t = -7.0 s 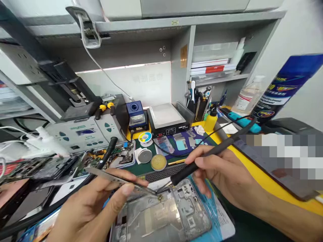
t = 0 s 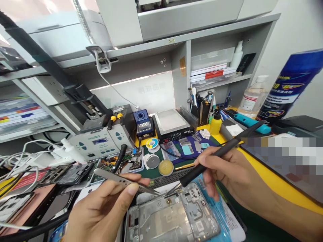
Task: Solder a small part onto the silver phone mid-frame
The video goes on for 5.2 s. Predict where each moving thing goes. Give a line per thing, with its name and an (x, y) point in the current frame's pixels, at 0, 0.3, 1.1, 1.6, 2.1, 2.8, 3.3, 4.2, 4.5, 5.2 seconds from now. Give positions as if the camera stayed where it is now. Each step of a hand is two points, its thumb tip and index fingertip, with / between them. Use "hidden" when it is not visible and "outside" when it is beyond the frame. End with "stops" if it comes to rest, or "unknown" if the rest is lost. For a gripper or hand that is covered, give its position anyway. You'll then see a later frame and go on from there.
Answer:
silver perforated tweezers: hidden (128, 180) (135, 178) (137, 177) (143, 177) (150, 175) (147, 173) (148, 171) stops
black soldering iron: (214, 159) (211, 157) (203, 167) (205, 165) (208, 164) (208, 162) (206, 164) (204, 165) (204, 165) (210, 164)
right hand: (196, 156)/(199, 169) (195, 154)/(198, 167) (192, 162)/(192, 171) (190, 162)/(190, 172) (196, 157)/(196, 167) (194, 157)/(195, 168) (193, 158)/(193, 168) (190, 161)/(190, 170) (190, 161)/(191, 169) (196, 159)/(195, 168)

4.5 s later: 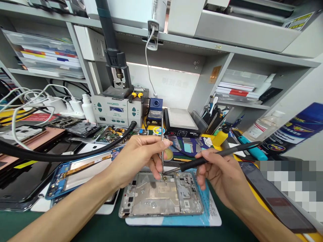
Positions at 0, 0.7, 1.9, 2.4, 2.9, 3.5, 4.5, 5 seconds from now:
silver perforated tweezers: (163, 146) (164, 147) (162, 146) (163, 147) (163, 147) (164, 147) (166, 150) (167, 150)
black soldering iron: (212, 157) (218, 158) (225, 164) (228, 168) (227, 170) (227, 173) (227, 177) (228, 177)
left hand: (173, 141)/(168, 155) (177, 144)/(169, 158) (176, 143)/(170, 159) (177, 143)/(169, 160) (177, 146)/(168, 163) (177, 146)/(168, 164) (181, 150)/(170, 165) (182, 150)/(169, 165)
right hand: (201, 150)/(197, 158) (207, 150)/(203, 158) (207, 156)/(201, 163) (208, 160)/(203, 166) (209, 162)/(202, 167) (209, 165)/(204, 172) (204, 172)/(201, 179) (205, 171)/(203, 178)

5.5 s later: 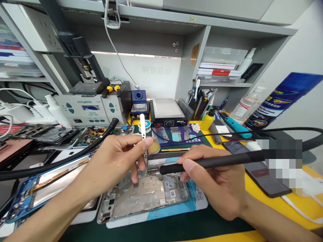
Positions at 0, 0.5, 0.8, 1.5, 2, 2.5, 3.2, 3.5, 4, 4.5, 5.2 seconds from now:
black soldering iron: (207, 163) (206, 165) (205, 164) (207, 163) (207, 166) (205, 168) (203, 169) stops
left hand: (160, 141)/(152, 156) (160, 141)/(146, 160) (160, 140)/(149, 158) (158, 138)/(152, 157) (156, 140)/(151, 157) (152, 145)/(147, 161) (155, 141)/(148, 160) (153, 145)/(147, 161) (155, 141)/(148, 161) (156, 141)/(148, 160) (152, 143)/(144, 161)

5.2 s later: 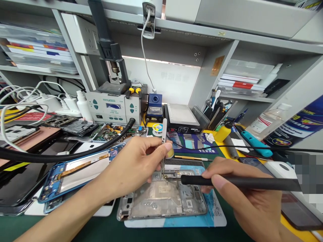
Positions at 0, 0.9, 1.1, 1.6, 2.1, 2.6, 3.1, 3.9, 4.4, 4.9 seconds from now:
silver perforated tweezers: (164, 148) (160, 149) (159, 150) (157, 146) (155, 145) (157, 146) (161, 147) stops
black soldering iron: (230, 182) (234, 168) (234, 157) (224, 149) (222, 150) (221, 153) (229, 159) (226, 169) (226, 171) (226, 172)
left hand: (175, 149)/(166, 165) (171, 151)/(169, 161) (169, 147)/(162, 161) (168, 142)/(165, 152) (165, 139)/(164, 151) (166, 141)/(172, 141) (166, 142)/(174, 142) stops
right hand: (211, 174)/(208, 187) (214, 161)/(210, 170) (215, 151)/(210, 161) (208, 145)/(206, 154) (207, 144)/(205, 154) (209, 148)/(205, 157) (206, 154)/(204, 165) (202, 164)/(200, 173) (202, 166)/(199, 173) (202, 168)/(199, 174)

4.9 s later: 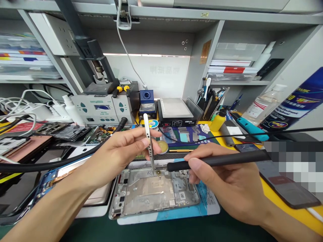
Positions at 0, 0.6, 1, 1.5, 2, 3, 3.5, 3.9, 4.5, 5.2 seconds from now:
silver perforated tweezers: (150, 144) (150, 144) (150, 143) (150, 143) (150, 143) (149, 143) (150, 143) (149, 144) (146, 144) (159, 146)
black soldering iron: (213, 161) (215, 163) (215, 164) (214, 167) (214, 166) (213, 157) (213, 159) (219, 153) (246, 134) (233, 145)
left hand: (154, 138)/(163, 139) (154, 138)/(164, 139) (154, 138)/(164, 138) (154, 138)/(163, 138) (154, 138)/(163, 138) (154, 137)/(162, 137) (154, 138)/(163, 136) (154, 135)/(162, 138) (155, 130)/(156, 134) (168, 132)/(174, 142)
right hand: (189, 159)/(187, 166) (190, 161)/(187, 168) (190, 164)/(188, 174) (189, 165)/(187, 176) (190, 165)/(188, 175) (192, 157)/(190, 166) (190, 159)/(188, 168) (195, 153)/(192, 160) (215, 136)/(209, 144) (206, 144)/(201, 151)

